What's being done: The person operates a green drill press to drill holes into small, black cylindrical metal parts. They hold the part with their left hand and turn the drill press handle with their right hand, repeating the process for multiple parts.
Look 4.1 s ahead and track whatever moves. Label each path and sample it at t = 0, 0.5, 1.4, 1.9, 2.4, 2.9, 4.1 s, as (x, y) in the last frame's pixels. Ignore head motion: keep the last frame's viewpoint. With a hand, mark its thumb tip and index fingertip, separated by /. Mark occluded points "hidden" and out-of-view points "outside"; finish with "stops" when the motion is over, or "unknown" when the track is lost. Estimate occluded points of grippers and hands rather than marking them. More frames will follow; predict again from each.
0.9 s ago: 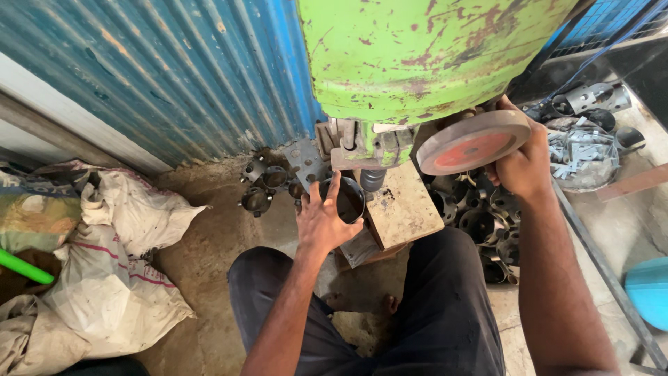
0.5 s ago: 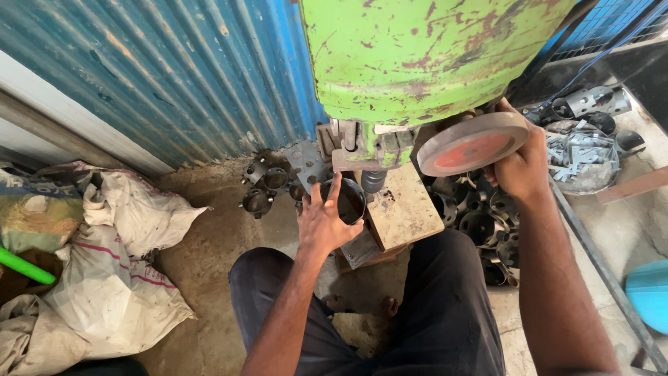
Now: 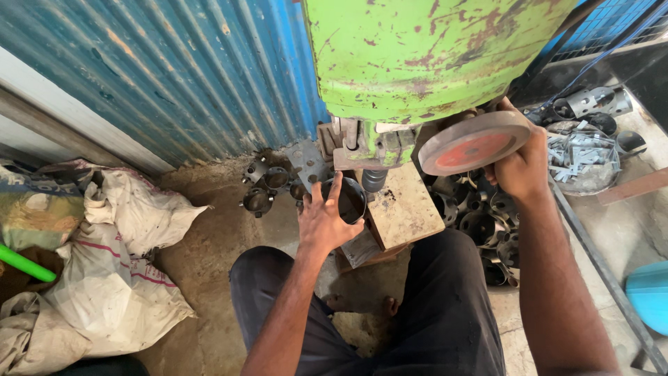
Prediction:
right hand: (496, 130)/(479, 100) (496, 129)/(478, 100) (495, 129)/(481, 100) (505, 132)/(480, 114) (487, 125)/(473, 109) (490, 125)/(475, 115) (574, 102)/(559, 81)

